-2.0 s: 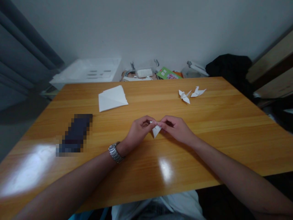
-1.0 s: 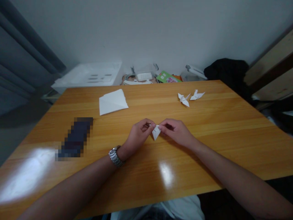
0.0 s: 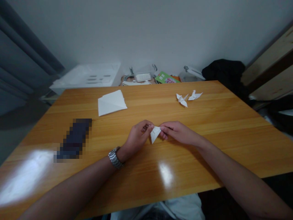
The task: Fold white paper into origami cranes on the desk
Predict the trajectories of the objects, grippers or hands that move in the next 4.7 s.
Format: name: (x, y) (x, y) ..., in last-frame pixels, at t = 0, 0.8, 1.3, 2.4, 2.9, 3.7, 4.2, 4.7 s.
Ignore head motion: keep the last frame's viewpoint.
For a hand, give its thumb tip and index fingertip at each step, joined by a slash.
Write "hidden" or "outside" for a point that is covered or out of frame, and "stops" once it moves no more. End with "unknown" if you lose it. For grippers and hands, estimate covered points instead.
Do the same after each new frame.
partly folded white origami paper: (155, 133) (156, 134) (156, 132) (160, 131) stops
left hand: (153, 126)/(153, 129) (155, 129)/(156, 130) (152, 126)/(152, 129) (157, 137)/(156, 128) (158, 136)/(159, 130) (157, 137)/(159, 129) (157, 135)/(158, 128) (157, 136)/(159, 125)
right hand: (160, 128)/(160, 135) (158, 129)/(157, 132) (158, 131)/(156, 128) (161, 124)/(160, 126) (161, 122)/(161, 122) (162, 124)/(161, 125) (164, 127)/(163, 126) (163, 127)/(160, 127)

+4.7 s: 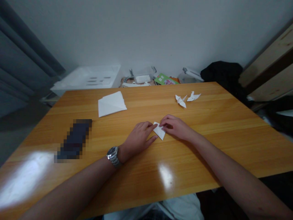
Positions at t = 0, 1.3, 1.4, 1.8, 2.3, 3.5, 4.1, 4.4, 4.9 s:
left hand: (157, 137)/(158, 126) (155, 133)/(155, 132) (154, 134)/(155, 132) (153, 135)/(156, 131) (153, 135)/(156, 131) (155, 138)/(155, 138) (155, 139)/(156, 136) stops
right hand: (163, 128)/(160, 128) (161, 137)/(156, 132) (161, 139)/(155, 132) (162, 140)/(157, 133) (162, 139)/(158, 134) (161, 142)/(159, 135) stops

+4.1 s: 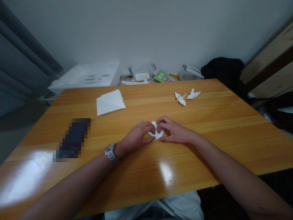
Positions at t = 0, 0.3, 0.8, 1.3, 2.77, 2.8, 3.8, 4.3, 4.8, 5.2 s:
left hand: (154, 137)/(156, 135) (154, 138)/(156, 134) (154, 137)/(156, 134) (152, 135)/(155, 133) (151, 134)/(153, 132) (152, 134)/(153, 133) (151, 128)/(150, 129) (151, 130)/(152, 127) (151, 129)/(151, 129) (150, 129)/(149, 130)
right hand: (160, 140)/(158, 134) (160, 139)/(158, 134) (159, 140)/(158, 134) (159, 139)/(158, 133) (157, 136)/(157, 133) (157, 136)/(157, 133) (157, 139)/(154, 131) (159, 130)/(156, 130) stops

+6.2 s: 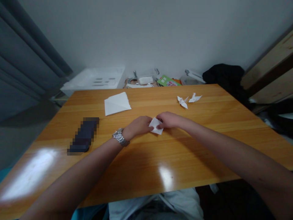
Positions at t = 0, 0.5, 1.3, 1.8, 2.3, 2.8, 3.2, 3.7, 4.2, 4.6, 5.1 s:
left hand: (153, 128)/(153, 128) (155, 128)/(150, 125) (154, 123)/(151, 120) (152, 125)/(148, 123) (148, 127)/(148, 125) (152, 126)/(150, 124) (155, 122)/(150, 123) (155, 120)/(154, 121) (156, 121)/(156, 121) (156, 124)/(157, 122) (157, 127)/(157, 121)
right hand: (158, 128)/(158, 124) (157, 129)/(158, 127) (159, 129)/(157, 125) (157, 129)/(159, 130) (162, 128)/(156, 125) (159, 126)/(155, 122) (156, 123)/(156, 121) (157, 121)/(155, 121) (160, 122)/(156, 120) (161, 123)/(158, 121) (162, 126)/(157, 123)

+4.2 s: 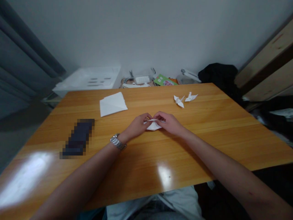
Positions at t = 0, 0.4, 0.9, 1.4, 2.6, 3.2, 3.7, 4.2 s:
partly folded white origami paper: (154, 125) (154, 126) (155, 126) (155, 127) (154, 129) (156, 129) (155, 130) (154, 132)

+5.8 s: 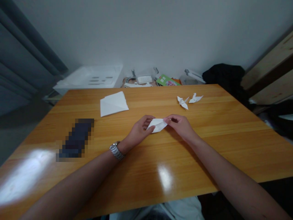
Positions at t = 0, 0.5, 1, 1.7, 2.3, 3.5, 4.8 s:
partly folded white origami paper: (158, 125) (157, 128) (160, 131) (159, 130) stops
left hand: (156, 127)/(155, 119) (154, 126)/(155, 122) (158, 129)/(158, 123) (153, 123)/(156, 121) (150, 120)/(154, 118) (152, 119)/(154, 123) (149, 118)/(153, 122)
right hand: (164, 119)/(163, 121) (160, 124)/(160, 125) (160, 124)/(159, 126) (160, 124)/(160, 124) (159, 126)/(159, 127) (159, 124)/(161, 127) (160, 124)/(161, 125)

